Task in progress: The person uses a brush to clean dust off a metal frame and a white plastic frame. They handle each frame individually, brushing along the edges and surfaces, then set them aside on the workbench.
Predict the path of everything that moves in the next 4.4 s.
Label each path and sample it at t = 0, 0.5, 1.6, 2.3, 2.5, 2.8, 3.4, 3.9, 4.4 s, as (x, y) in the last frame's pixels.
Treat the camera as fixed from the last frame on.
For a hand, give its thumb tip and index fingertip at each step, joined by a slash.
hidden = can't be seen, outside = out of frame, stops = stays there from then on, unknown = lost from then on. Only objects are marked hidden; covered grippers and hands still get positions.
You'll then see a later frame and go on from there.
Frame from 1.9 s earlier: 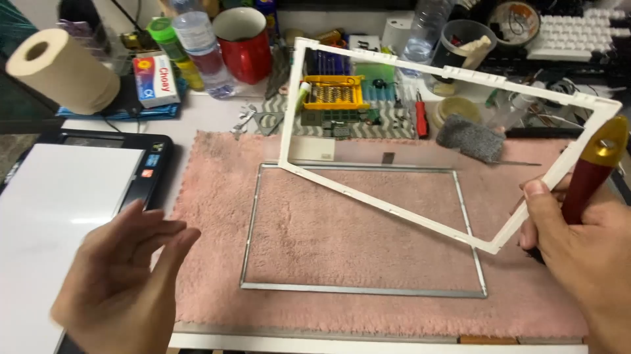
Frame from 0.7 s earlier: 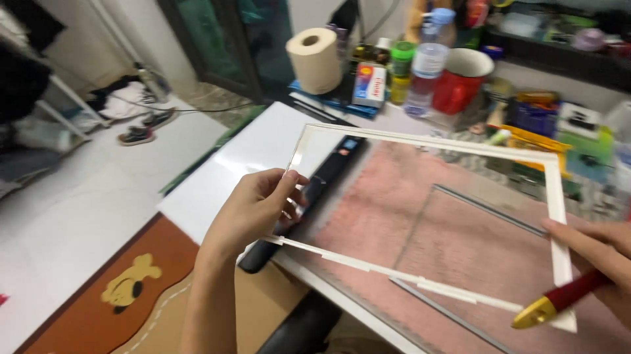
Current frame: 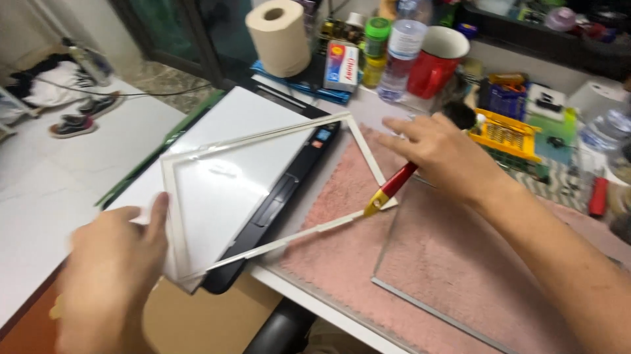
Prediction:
red and gold handled brush: (399, 180) outside (443, 194) (444, 212) (471, 228) (568, 271) outside outside outside
left hand: (161, 195)/(154, 239) (421, 271)/(423, 258) (406, 266)/(416, 273) (401, 274)/(413, 246) (393, 278)/(413, 243) (387, 270)/(410, 240) (472, 286)/(487, 272) (582, 270)/(585, 271) (576, 266)/(575, 266)
right hand: (408, 149)/(376, 138) outside (433, 196)/(433, 192) (464, 220)/(452, 213) (500, 240)/(477, 226) (596, 292)/(564, 269) outside outside outside

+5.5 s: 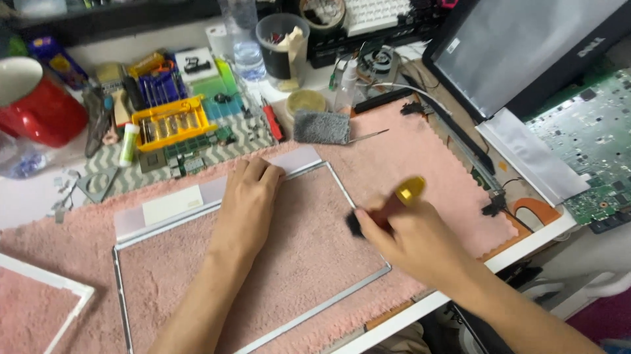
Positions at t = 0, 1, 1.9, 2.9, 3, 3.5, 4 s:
red and gold handled brush: (387, 207) (490, 259) (445, 273) (187, 224) (162, 207) (156, 280) (218, 318)
left hand: (282, 177)/(277, 180) (190, 316)/(193, 292) outside outside outside outside outside
right hand: (359, 222)/(369, 236) (425, 267)/(419, 255) (374, 285)/(371, 279) (130, 269)/(129, 248) (101, 250)/(112, 230) (118, 331)/(136, 330) outside

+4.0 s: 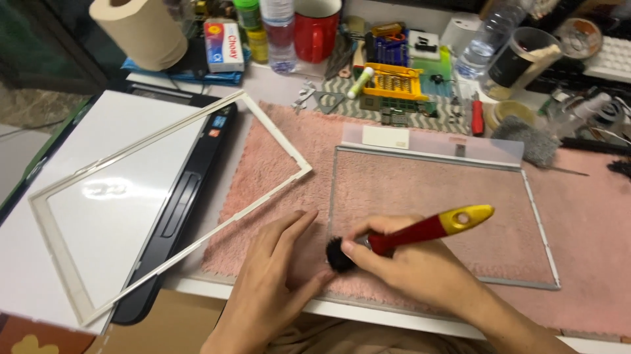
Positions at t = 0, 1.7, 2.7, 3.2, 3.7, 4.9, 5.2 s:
red and gold handled brush: (409, 234) (411, 114) (455, 115) (566, 147) (587, 156) outside (622, 279)
right hand: (344, 248)/(345, 247) (364, 140)/(363, 137) (418, 145)/(418, 142) (522, 161)/(528, 164) (543, 165)/(535, 167) (578, 257)/(565, 262) (560, 280)/(552, 279)

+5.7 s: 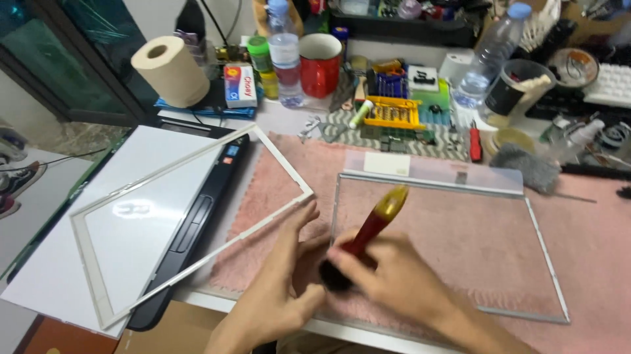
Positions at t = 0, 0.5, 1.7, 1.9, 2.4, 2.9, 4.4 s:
metal frame with label strip: (441, 244) (441, 244) (441, 244) (436, 243) (453, 255) (479, 198) (438, 226)
red and gold handled brush: (367, 236) (351, 169) (562, 233) (576, 245) (574, 243) outside (596, 247)
left hand: (315, 285)/(317, 207) (334, 284)/(317, 204) (356, 247)/(337, 241) (356, 244)/(338, 227) (370, 258)/(346, 229) (332, 200)/(335, 167) (346, 268)/(324, 213)
right hand: (334, 254)/(329, 255) (328, 197)/(328, 214) (551, 240)/(556, 273) (557, 246)/(543, 257) (560, 251)/(562, 253) outside (565, 253)/(556, 234)

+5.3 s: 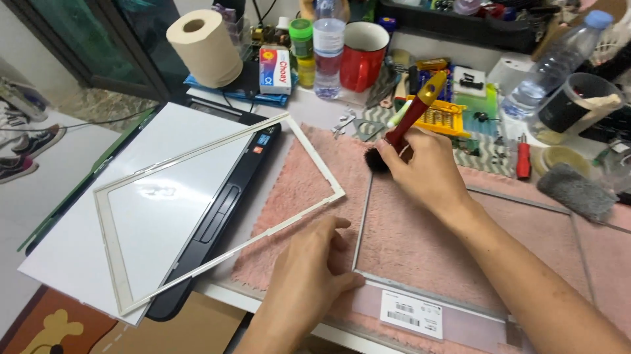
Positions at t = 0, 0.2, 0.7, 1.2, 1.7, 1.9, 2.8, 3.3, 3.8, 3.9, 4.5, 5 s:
red and gold handled brush: (404, 126) (398, 135) (382, 229) (436, 149) (560, 179) outside outside outside (578, 336) (479, 305) outside outside
left hand: (359, 286)/(347, 231) (360, 286)/(343, 212) (358, 284)/(343, 204) (372, 281)/(358, 267) (364, 278)/(353, 271) (362, 274)/(348, 267) (532, 236)/(530, 201) (512, 226)/(513, 186) (354, 234)/(366, 218) (332, 241)/(349, 220) (364, 286)/(375, 272) (354, 306)/(361, 297)
right hand: (379, 143)/(388, 154) (375, 152)/(389, 173) (358, 249)/(365, 267) (397, 161)/(397, 183) (512, 182)/(503, 198) (592, 199)/(580, 219) (602, 252)/(599, 261) outside/(626, 338) (503, 330)/(494, 310) (428, 309)/(417, 291) outside/(618, 281) outside

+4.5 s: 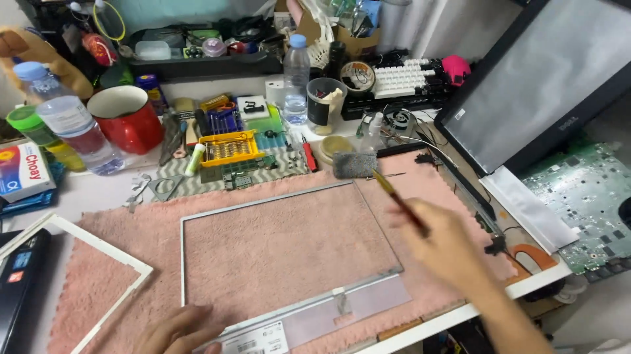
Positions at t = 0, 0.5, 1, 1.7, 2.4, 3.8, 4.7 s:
metal frame with label strip: (284, 256) (284, 256) (292, 254) (284, 255) (300, 230) (272, 277) (286, 257)
red and gold handled brush: (406, 210) (413, 214) (442, 235) (437, 218) (440, 219) (319, 317) (482, 230)
left hand: (215, 346)/(223, 323) outside (213, 350)/(212, 347) (213, 345)/(211, 338) (197, 296)/(186, 296) outside (177, 352)/(194, 339)
right hand: (401, 228)/(388, 218) (422, 240)/(415, 224) (389, 295)/(377, 287) (446, 228)/(443, 204) (419, 256)/(396, 207) (307, 323)/(311, 320) (454, 228)/(437, 243)

